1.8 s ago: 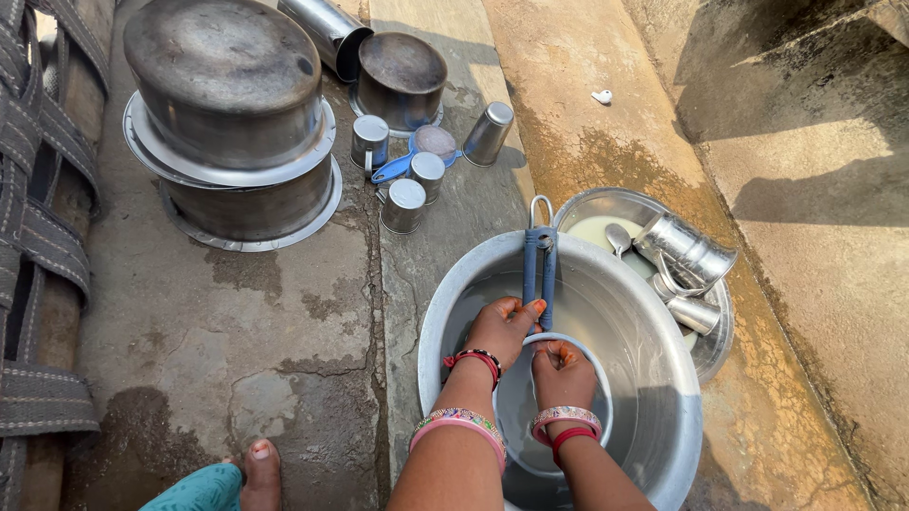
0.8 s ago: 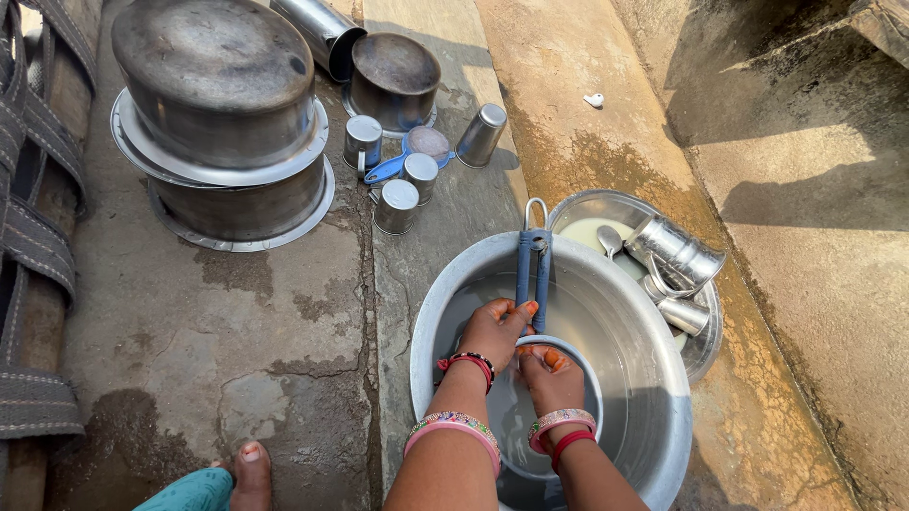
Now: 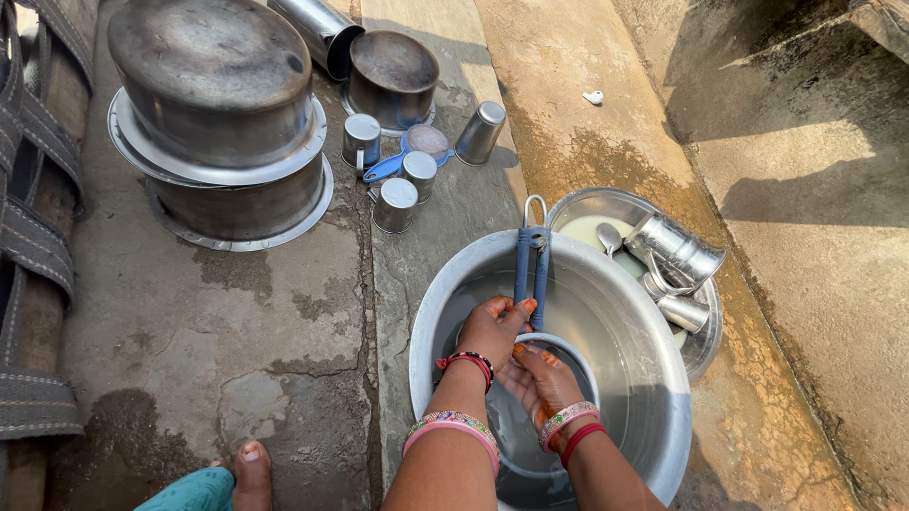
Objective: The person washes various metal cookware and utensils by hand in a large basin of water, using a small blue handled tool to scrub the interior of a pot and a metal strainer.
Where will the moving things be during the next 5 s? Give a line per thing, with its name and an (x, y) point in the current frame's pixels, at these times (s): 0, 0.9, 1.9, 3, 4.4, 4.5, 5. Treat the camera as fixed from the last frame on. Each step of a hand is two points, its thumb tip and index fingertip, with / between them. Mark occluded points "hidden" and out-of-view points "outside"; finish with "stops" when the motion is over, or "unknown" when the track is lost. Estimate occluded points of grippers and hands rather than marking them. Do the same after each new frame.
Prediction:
right hand: (518, 348)/(512, 346) (515, 408)/(515, 398) (542, 339)/(534, 334) (541, 342)/(531, 340) (531, 343)/(534, 346) stops

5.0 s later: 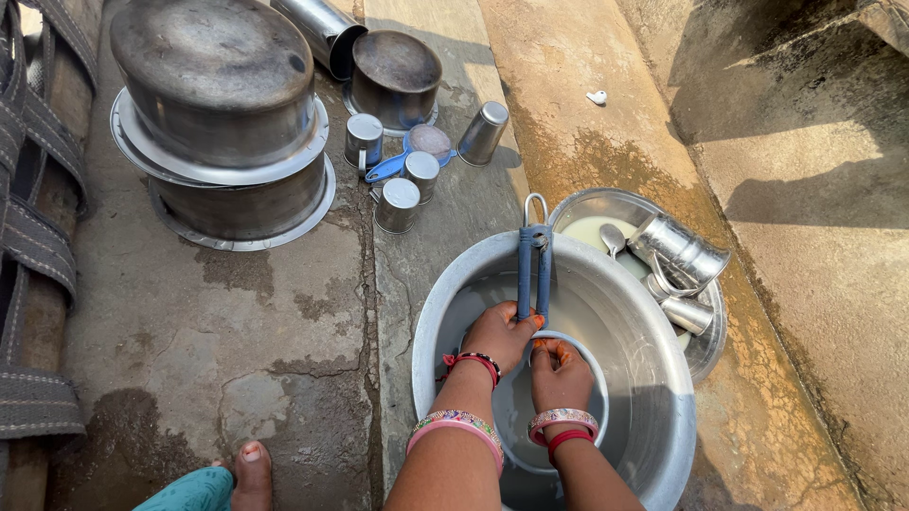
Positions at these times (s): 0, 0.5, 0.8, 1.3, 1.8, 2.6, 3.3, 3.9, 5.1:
left hand: (542, 320)/(534, 325) (539, 319)/(534, 323) (537, 322)/(533, 326) (537, 322)/(531, 322) (535, 319)/(533, 318) (527, 330)/(524, 323) (518, 328)/(514, 321) (516, 328)/(510, 323) (529, 328)/(524, 339)
right hand: (541, 348)/(539, 349) (528, 345)/(521, 343) (527, 353)/(526, 348) (522, 406)/(538, 358) (492, 401)/(488, 390) (574, 313)/(563, 314) (533, 393)/(537, 396) (526, 367)/(521, 351) (530, 349)/(534, 346)

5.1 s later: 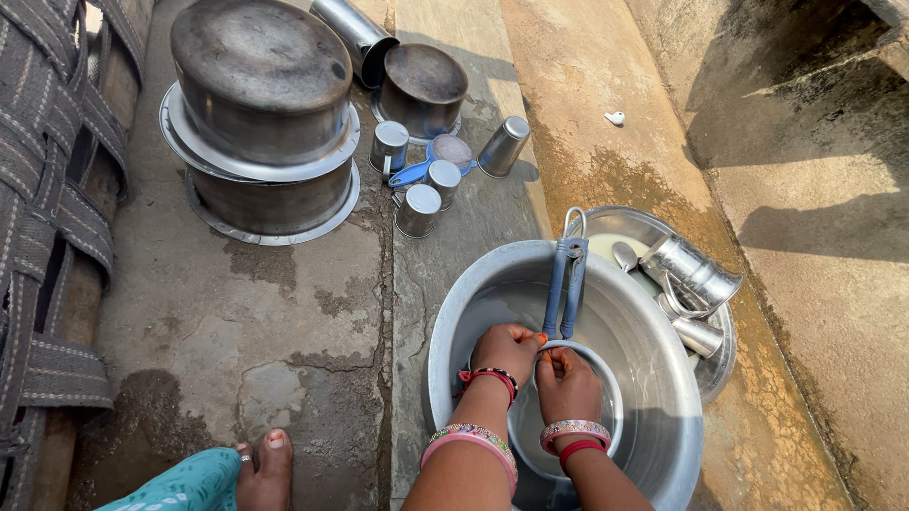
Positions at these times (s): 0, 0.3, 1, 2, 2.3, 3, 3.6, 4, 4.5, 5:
metal saucepan with blue handle: (560, 397) (564, 397) (563, 394) (568, 396) (567, 395) (567, 397) (549, 410) stops
left hand: (544, 338)/(538, 348) (542, 341)/(539, 347) (544, 336)/(540, 341) (547, 336)/(546, 346) (548, 337)/(546, 347) (529, 365)/(528, 350) (522, 384)/(519, 367) (506, 383)/(514, 364) (505, 388)/(510, 360) (513, 387)/(510, 360)
right hand: (544, 359)/(548, 355) (543, 356)/(548, 354) (546, 355)/(550, 353) (563, 351)/(550, 352) (558, 349)/(549, 352) (549, 356)/(556, 353) (533, 368)/(541, 372) (536, 367)/(538, 377) (542, 431)/(548, 409) (517, 379)/(515, 376)

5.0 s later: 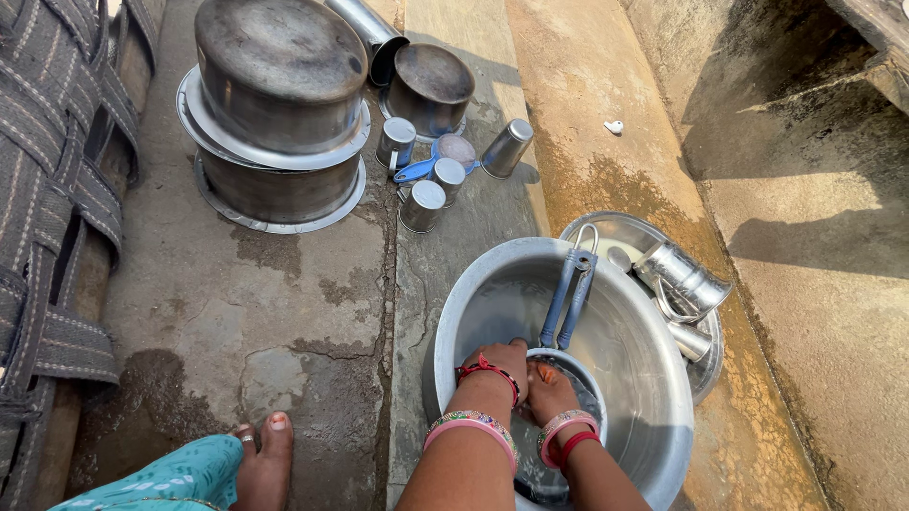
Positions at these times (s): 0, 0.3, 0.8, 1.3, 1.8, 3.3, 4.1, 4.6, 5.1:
right hand: (518, 376)/(516, 373) (558, 369)/(551, 363) (564, 366)/(557, 359) (561, 366)/(554, 360) (548, 362)/(542, 371) (552, 361)/(553, 366) (563, 361)/(556, 365) (570, 368)/(561, 358) (557, 358)/(552, 363)

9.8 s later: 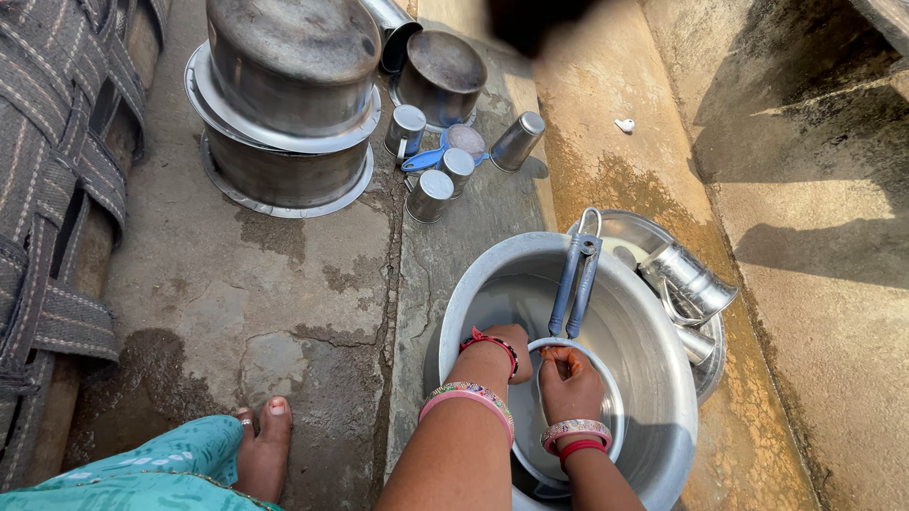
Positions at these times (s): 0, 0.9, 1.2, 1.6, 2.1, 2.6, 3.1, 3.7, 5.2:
left hand: (509, 368)/(515, 362) (509, 372)/(521, 363) (512, 371)/(521, 362) (514, 365)/(521, 362) (534, 358)/(524, 353) (520, 355)/(515, 358) (512, 362)/(509, 360) (513, 366)/(512, 368) (524, 376)/(511, 371)
right hand: (547, 356)/(548, 356) (573, 359)/(567, 350) (571, 355)/(564, 351) (560, 353)/(565, 359) (554, 356)/(560, 357) (551, 357)/(554, 363) (543, 357)/(546, 361) (545, 360)/(550, 362) (539, 364)/(549, 365)

